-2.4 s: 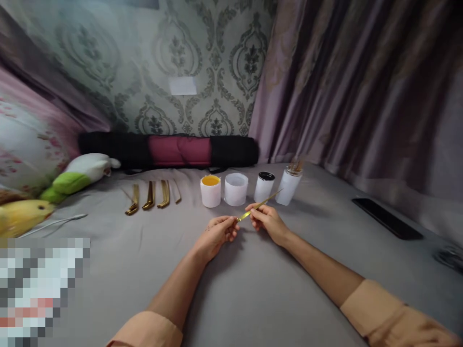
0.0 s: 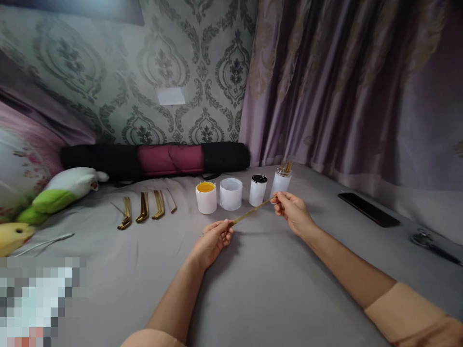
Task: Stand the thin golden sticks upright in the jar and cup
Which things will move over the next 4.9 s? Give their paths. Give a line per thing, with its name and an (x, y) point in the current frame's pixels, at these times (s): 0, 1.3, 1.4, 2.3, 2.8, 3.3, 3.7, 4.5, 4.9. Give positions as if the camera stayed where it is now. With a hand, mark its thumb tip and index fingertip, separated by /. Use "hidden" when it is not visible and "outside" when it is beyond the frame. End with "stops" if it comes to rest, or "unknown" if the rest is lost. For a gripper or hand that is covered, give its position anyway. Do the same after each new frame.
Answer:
thin golden stick: (253, 210) (313, 160) (314, 158) (300, 163) (294, 165) (289, 169) stops
left hand: (231, 221)/(234, 223) (219, 219)/(222, 217) stops
right hand: (277, 192)/(275, 196) (346, 142)/(342, 145) (348, 139)/(342, 142) unknown

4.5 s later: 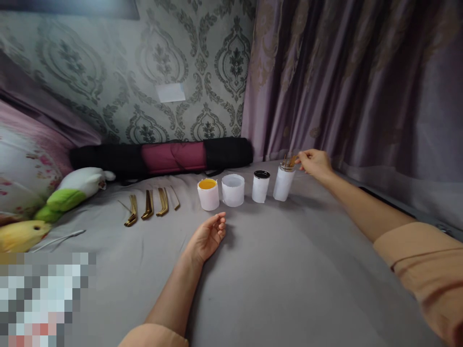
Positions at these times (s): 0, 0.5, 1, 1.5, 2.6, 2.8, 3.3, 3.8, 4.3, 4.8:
left hand: (221, 217)/(224, 214) (221, 216)/(223, 214) (220, 216)/(223, 214) (219, 215)/(221, 214) (216, 213)/(219, 215) (216, 212)/(219, 215) (217, 213)/(219, 215) (218, 215)/(219, 213) (213, 213)/(214, 211) (196, 208)/(196, 207)

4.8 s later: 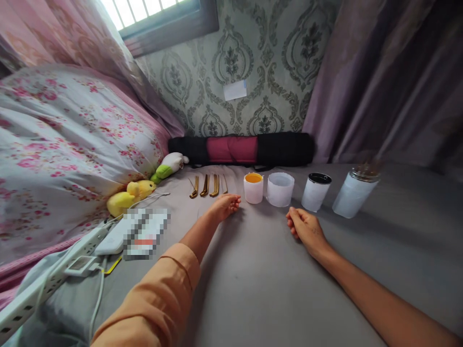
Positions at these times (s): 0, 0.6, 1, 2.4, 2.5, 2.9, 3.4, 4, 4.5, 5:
thin golden stick: (225, 183) (225, 183) (225, 183) (226, 184) (226, 183) (226, 183) (228, 183) (230, 185) (234, 187) (237, 192)
left hand: (240, 199)/(240, 197) (231, 187)/(230, 188) (225, 189)/(226, 189) (226, 194)/(227, 194) (226, 194)/(228, 194) (225, 195)/(228, 194) (231, 191)/(230, 190) (234, 190)/(234, 188) (238, 194)/(239, 191) (244, 201)/(245, 197)

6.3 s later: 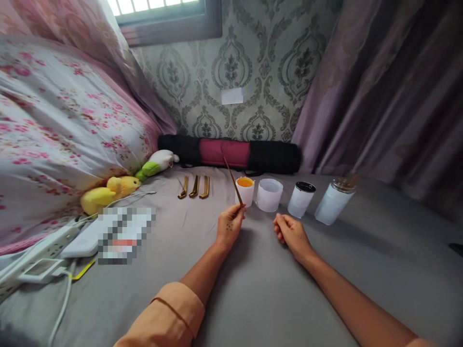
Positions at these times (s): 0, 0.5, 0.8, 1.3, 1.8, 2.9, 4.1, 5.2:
thin golden stick: (234, 181) (249, 183) (256, 184) (274, 194) (283, 205) (285, 212) (290, 215) (289, 220)
left hand: (245, 210)/(247, 205) (250, 215)/(255, 209) (251, 216)/(256, 212) (255, 222)/(262, 217) (260, 227)/(266, 221) (258, 225)/(263, 226) (266, 225)/(269, 226) (266, 229)/(268, 230)
right hand: (277, 215)/(275, 225) (276, 215)/(273, 223) (276, 216)/(272, 222) (275, 217)/(270, 220) (275, 221)/(270, 215) (279, 214)/(273, 215) (285, 215)/(280, 216) (320, 205)/(316, 208)

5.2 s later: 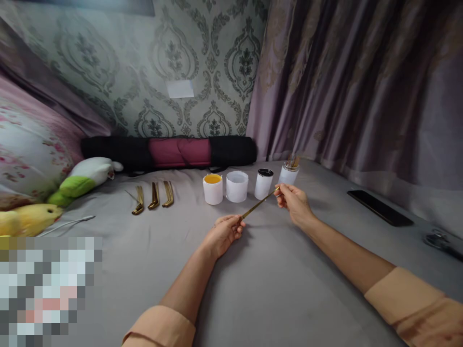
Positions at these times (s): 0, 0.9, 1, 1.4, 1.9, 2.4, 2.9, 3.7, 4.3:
thin golden stick: (259, 203) (266, 197) (274, 194) (303, 171) (325, 147) (320, 140) (310, 146) (298, 159) (295, 162)
left hand: (241, 217)/(243, 217) (233, 215)/(235, 214) stops
right hand: (280, 184)/(277, 188) (290, 177)/(289, 182) (296, 174)/(296, 179) (333, 150)/(330, 154) (362, 120)/(353, 128) (351, 113)/(338, 123) (333, 121)/(326, 128) (312, 142)/(308, 148) (303, 153)/(301, 158)

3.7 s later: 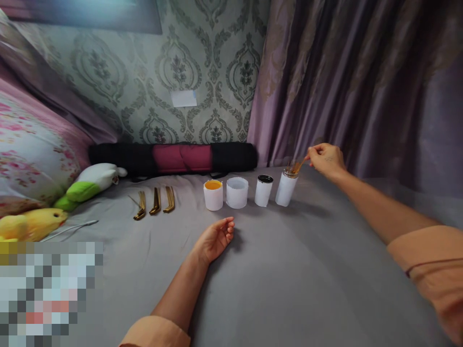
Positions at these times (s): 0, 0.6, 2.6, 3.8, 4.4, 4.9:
left hand: (229, 221)/(232, 218) (230, 221)/(232, 218) (228, 220)/(230, 219) (228, 218)/(230, 219) (222, 216)/(222, 214) (219, 214)/(220, 215)
right hand: (310, 150)/(307, 156) (302, 160)/(300, 165) (310, 163)/(308, 168) (248, 206)/(247, 214) stops

